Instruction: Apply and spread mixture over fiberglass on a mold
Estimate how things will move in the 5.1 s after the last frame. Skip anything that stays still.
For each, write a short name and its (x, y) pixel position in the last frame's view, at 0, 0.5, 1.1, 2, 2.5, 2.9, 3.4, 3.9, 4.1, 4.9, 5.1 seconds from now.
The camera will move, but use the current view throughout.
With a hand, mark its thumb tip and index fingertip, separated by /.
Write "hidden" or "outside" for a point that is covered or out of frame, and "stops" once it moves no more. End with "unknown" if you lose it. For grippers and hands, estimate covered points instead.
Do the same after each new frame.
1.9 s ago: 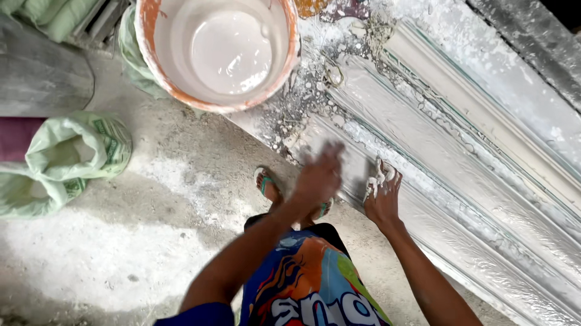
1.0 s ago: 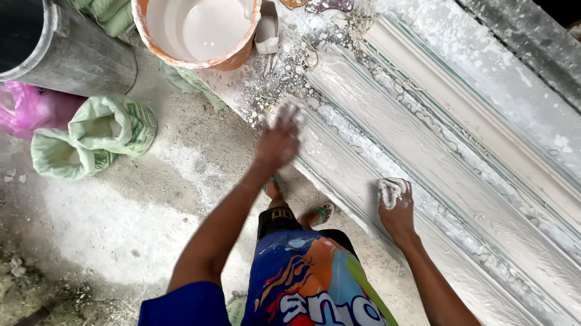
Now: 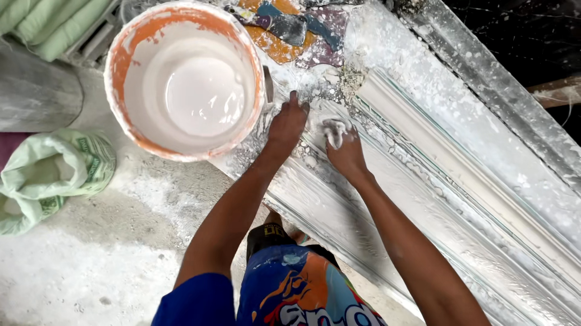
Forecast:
left hand: (299, 121)/(306, 108) (308, 109)/(304, 114) (298, 123)/(298, 126) (297, 122)/(296, 108) (311, 129)/(300, 121) (308, 148)/(311, 142) (315, 148)/(318, 131) (334, 155)/(338, 141) (312, 148)/(314, 134) (304, 156)/(303, 151) (305, 188)/(304, 170)
right hand: (327, 138)/(329, 128) (320, 116)/(325, 112) (312, 132)/(317, 113) (330, 118)/(337, 116) (328, 134)/(338, 133) (341, 133)/(360, 133) (368, 171)/(395, 167) (386, 198)/(404, 194) (342, 165)/(351, 150) (310, 145)/(325, 130) (360, 184)/(367, 176)

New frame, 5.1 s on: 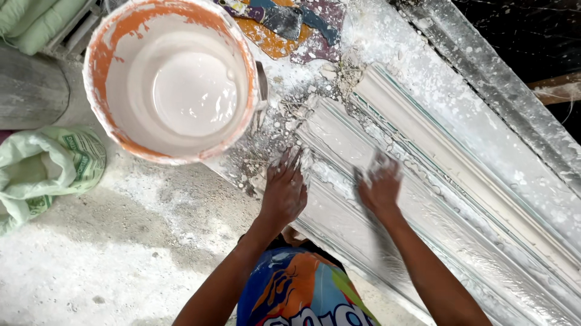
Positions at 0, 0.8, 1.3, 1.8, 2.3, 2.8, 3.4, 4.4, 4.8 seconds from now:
left hand: (304, 185)/(302, 166) (282, 255)/(275, 227) (272, 225)/(264, 201) (316, 138)/(316, 118) (317, 136)/(313, 118) (314, 139)/(311, 120) (312, 142)/(310, 125) (234, 168)/(224, 159) (122, 103)/(99, 95)
right hand: (359, 178)/(366, 170) (300, 110)/(285, 95) (349, 74)/(336, 70) (338, 157)/(345, 148) (454, 245)/(459, 242) (409, 177)/(422, 159) (400, 183)/(397, 178) (360, 166)/(377, 159) (327, 123)/(322, 95)

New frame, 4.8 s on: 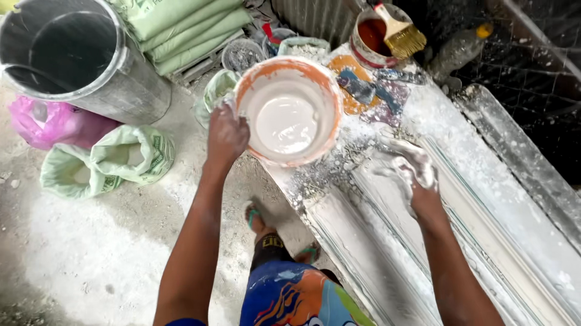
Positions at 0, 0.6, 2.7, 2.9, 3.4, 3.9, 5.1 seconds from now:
orange plaster bucket: (288, 112) (299, 122) (307, 127) (306, 125) (303, 122) (304, 123) (286, 119)
left hand: (244, 118)/(231, 109) (258, 98)/(254, 101) (264, 108)/(263, 100) (263, 107)/(262, 100) (259, 103)/(257, 96) (261, 104)/(259, 98) (241, 105)/(241, 104)
right hand: (394, 164)/(393, 145) (284, 141)/(298, 134) (324, 139)/(321, 140) (319, 166)/(327, 166) (312, 158)/(320, 159) (320, 159)/(325, 156) (307, 141)/(313, 142)

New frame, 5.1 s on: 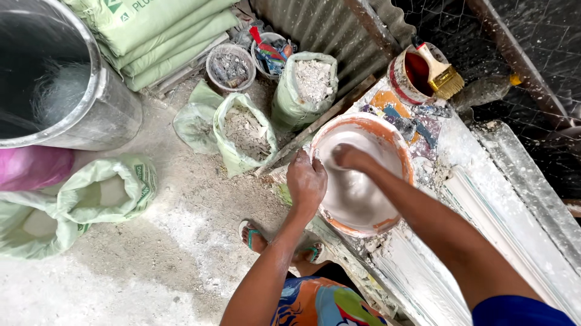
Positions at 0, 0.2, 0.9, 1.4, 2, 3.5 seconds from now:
left hand: (314, 162)/(309, 159) (313, 162)/(310, 160) (312, 163)/(310, 161) (313, 162)/(309, 160) (303, 165)/(301, 165) (312, 172)/(308, 172)
right hand: (336, 170)/(339, 169) (334, 199)/(340, 198) (348, 166)/(352, 164) (347, 169)/(352, 167) (322, 157)/(324, 155) (340, 184)/(336, 190)

